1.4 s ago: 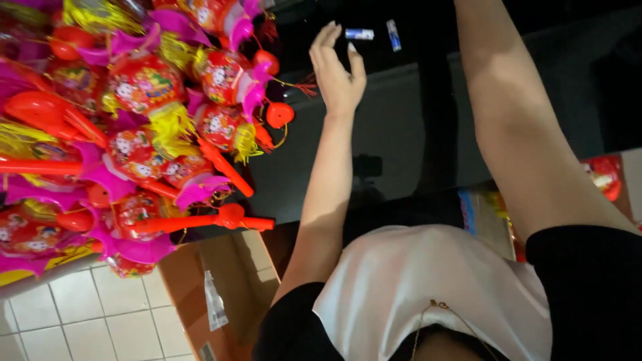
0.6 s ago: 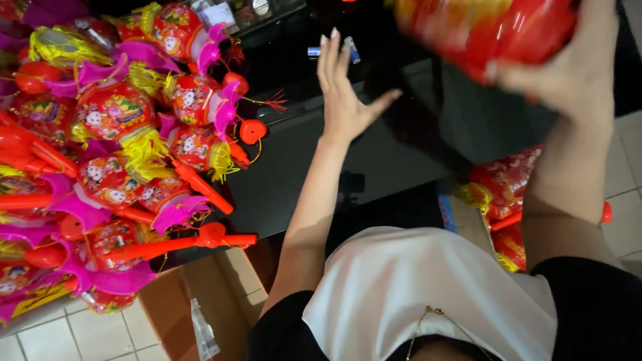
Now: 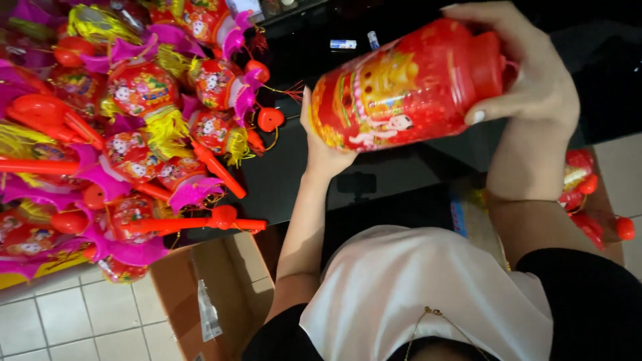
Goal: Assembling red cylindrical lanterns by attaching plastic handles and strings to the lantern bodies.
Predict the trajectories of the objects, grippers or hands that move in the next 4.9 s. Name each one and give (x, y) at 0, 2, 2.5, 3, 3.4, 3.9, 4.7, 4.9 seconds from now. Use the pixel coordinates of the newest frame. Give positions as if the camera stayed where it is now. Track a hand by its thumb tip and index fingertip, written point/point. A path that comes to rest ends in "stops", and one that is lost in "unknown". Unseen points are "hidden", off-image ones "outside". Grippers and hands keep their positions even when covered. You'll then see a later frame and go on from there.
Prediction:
red cylindrical lantern with yellow tassel: (401, 88) (364, 95) (348, 98) (293, 69) (303, 73) (312, 72) stops
red plastic handle tube: hidden (438, 28) (398, 92) (375, 85) (377, 82) (376, 85) (381, 84) (374, 91)
left hand: (371, 141)/(311, 86) (366, 176)/(320, 103) (370, 168)/(352, 131) (334, 138)/(335, 128) (337, 133)/(336, 125) (340, 134)/(338, 122) stops
right hand: (468, 123)/(459, 12) (447, 20)/(427, 21) (400, 62)/(402, 19) (384, 70)/(355, 78) (386, 66)/(352, 82) (363, 92)/(365, 68) (383, 70)/(368, 80) (373, 84)/(359, 80)

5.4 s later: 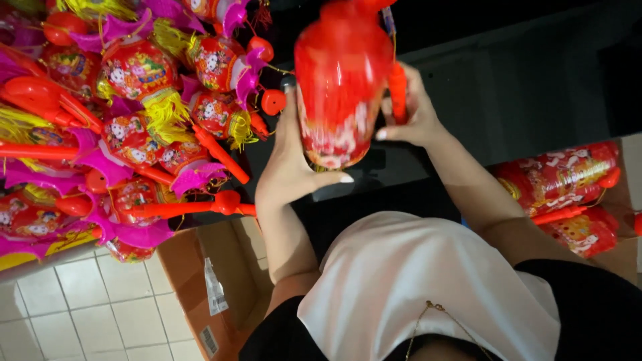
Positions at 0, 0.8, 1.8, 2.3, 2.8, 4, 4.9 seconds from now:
red cylindrical lantern with yellow tassel: (341, 90) (352, 119) (349, 130) (359, 138) (320, 109) (280, 113) (280, 113)
red plastic handle tube: (398, 92) (400, 112) (402, 116) (424, 137) (385, 80) (375, 63) (378, 69)
left hand: (351, 183)/(290, 89) (333, 113)/(338, 84) (356, 172)/(316, 85) (343, 172)/(348, 178) (334, 120)/(311, 88) (359, 59)/(354, 38) (346, 61)/(352, 50)
right hand: (372, 132)/(388, 58) (370, 157)/(379, 84) (377, 156)/(376, 86) (406, 139)/(402, 177) (369, 98)/(358, 84) (374, 73)/(377, 57) (380, 77)/(391, 66)

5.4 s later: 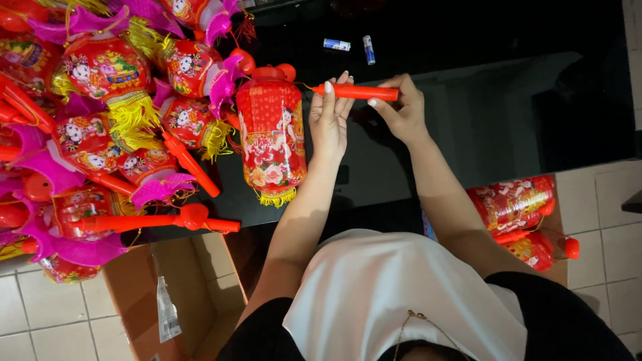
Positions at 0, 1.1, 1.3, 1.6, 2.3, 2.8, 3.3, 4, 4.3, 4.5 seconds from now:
red plastic handle tube: (361, 92) (359, 94) (358, 95) (354, 97) (352, 98) (353, 99) (353, 100) (344, 103) (339, 110) (341, 112)
left hand: (327, 85)/(335, 78) (326, 83)/(335, 80) (325, 84)/(333, 81) (323, 84)/(331, 79) (324, 85)/(331, 81) (323, 84)/(330, 81) (318, 86)/(327, 84) (332, 91)/(328, 95) stops
right hand: (371, 97)/(383, 92) (371, 95)/(380, 98) (367, 100)/(369, 86) (364, 101)/(364, 97) (359, 108)/(364, 101) (362, 106)/(372, 108) (360, 109)/(370, 105) (351, 117)/(360, 116) (344, 50)/(344, 44) (335, 44)/(339, 26)

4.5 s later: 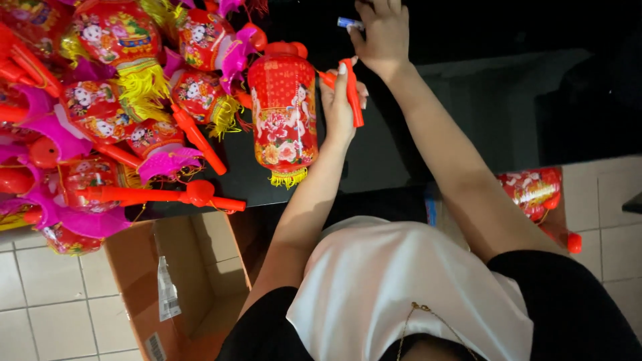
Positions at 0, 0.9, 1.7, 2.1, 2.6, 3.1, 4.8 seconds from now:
red plastic handle tube: (352, 93) (368, 71) (345, 72) (346, 67) (349, 69) (353, 68) (355, 69)
blue and white battery: (350, 23) (370, 49) (270, 31) (282, 30) (351, 28) (361, 26) hidden
blue and white battery: (380, 28) (372, 25) (368, 6) (368, 6) hidden hidden hidden
left hand: (344, 68)/(340, 77) (377, 78)/(356, 83) (349, 71)/(341, 83) (351, 69)/(344, 79) (355, 73)/(346, 82) (359, 71)/(350, 80) (364, 74)/(351, 86)
right hand: (348, 23)/(354, 4) (379, 47)/(384, 38) (288, 45)/(277, 11) (274, 44)/(269, 18) (350, 32)/(351, 5) (370, 30)/(369, 13) (355, 8)/(354, 23)

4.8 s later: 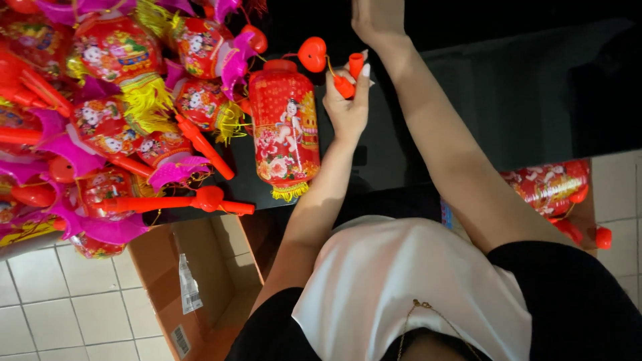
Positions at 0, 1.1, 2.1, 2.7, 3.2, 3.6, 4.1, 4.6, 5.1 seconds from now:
red plastic handle tube: (356, 67) (366, 73) (376, 79) (379, 75) (375, 75) (375, 75) (375, 74) (382, 77) (379, 80)
left hand: (366, 72)/(353, 86) (377, 76)/(360, 86) (332, 59)/(339, 59) (366, 62)/(354, 47) (366, 61)/(357, 54) (363, 63)/(356, 52) (365, 63)/(351, 49) (371, 65)/(359, 55) (370, 69)/(361, 62)
right hand: outside/(357, 14) (380, 35)/(379, 30) (374, 81)/(368, 62) (372, 82)/(376, 67) (374, 81)/(373, 69) (368, 84)/(374, 67) (370, 78)/(370, 63) (377, 80)/(375, 67) (377, 95)/(380, 74)

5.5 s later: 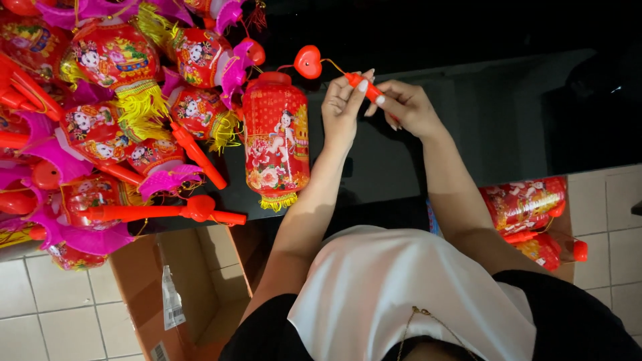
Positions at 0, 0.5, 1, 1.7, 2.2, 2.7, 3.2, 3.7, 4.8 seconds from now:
red plastic handle tube: (374, 95) (376, 104) (377, 102) (374, 97) (380, 102) (380, 104) (372, 95) (373, 97) (385, 105)
right hand: (377, 99)/(371, 92) (372, 101)/(368, 101) (369, 111)/(377, 99) (372, 103)/(374, 95) (375, 107)/(376, 96) (381, 90)/(380, 117) (374, 98)/(363, 89) (370, 98)/(363, 97) (385, 88)/(381, 105)

